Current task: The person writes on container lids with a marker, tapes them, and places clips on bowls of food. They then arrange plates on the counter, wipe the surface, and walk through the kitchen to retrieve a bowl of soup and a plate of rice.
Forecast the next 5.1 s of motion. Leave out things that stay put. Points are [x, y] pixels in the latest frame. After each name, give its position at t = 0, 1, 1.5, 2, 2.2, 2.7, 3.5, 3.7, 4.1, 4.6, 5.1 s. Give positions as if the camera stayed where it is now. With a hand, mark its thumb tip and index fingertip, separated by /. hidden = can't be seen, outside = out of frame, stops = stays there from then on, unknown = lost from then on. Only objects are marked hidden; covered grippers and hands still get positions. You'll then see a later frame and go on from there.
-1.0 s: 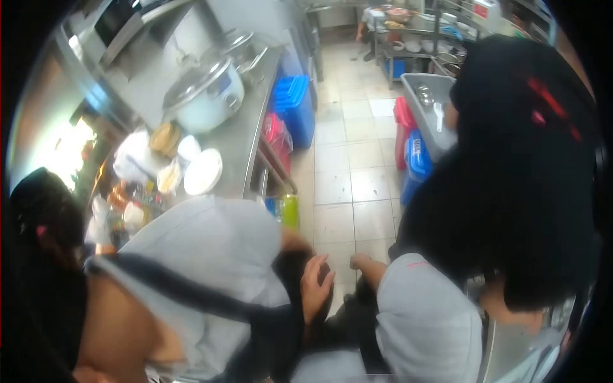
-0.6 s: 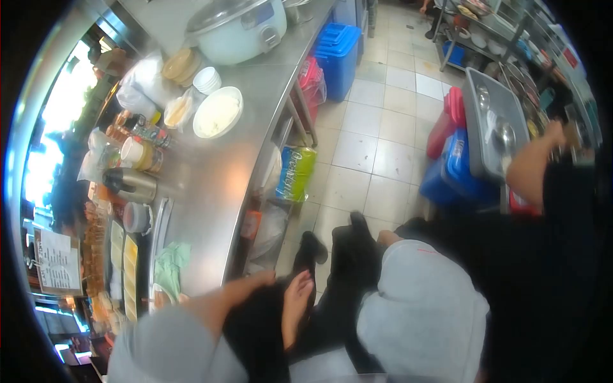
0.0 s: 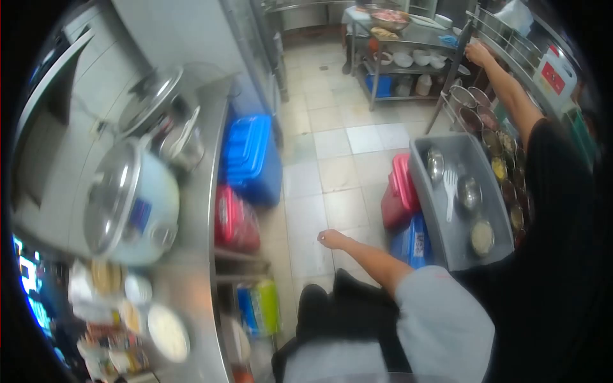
left hand: [252, 339]/[249, 335] [343, 87]/[341, 94] [370, 51]/[368, 58] [392, 39]/[392, 46] [386, 40]/[385, 48] [356, 59]/[355, 68] [284, 65]/[281, 75] [290, 74]/[291, 85] [342, 113]/[343, 121] [376, 147]/[375, 149] [374, 180]/[373, 181]
right hand: [322, 242]/[321, 241] [405, 80]/[404, 83] [425, 85]/[425, 86] [422, 70]/[422, 72] [411, 80]/[410, 83] [363, 76]/[363, 80] [285, 94]/[288, 99] [284, 104]/[287, 109] [301, 126]/[304, 129] [305, 195]/[307, 196] [219, 346]/[211, 351]

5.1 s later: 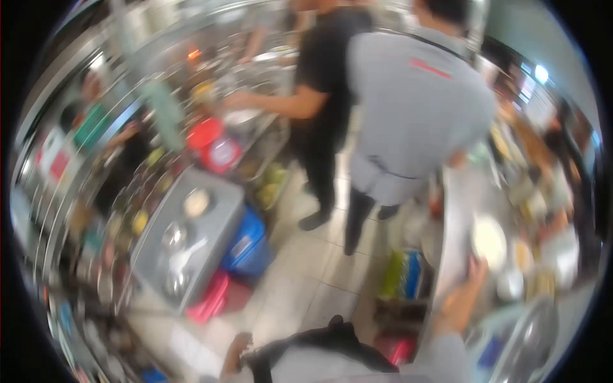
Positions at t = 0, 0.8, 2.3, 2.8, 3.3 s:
white plate of rice: [488, 242] [219, 304] hidden hidden hidden
left hand: [251, 336]/[252, 336] [229, 345]/[229, 345] outside [300, 249]/[302, 241] [433, 205]/[434, 205]
right hand: [472, 256]/[480, 251] [263, 321]/[259, 304] [239, 302]/[236, 298] [422, 241]/[419, 238] [456, 233]/[454, 232]

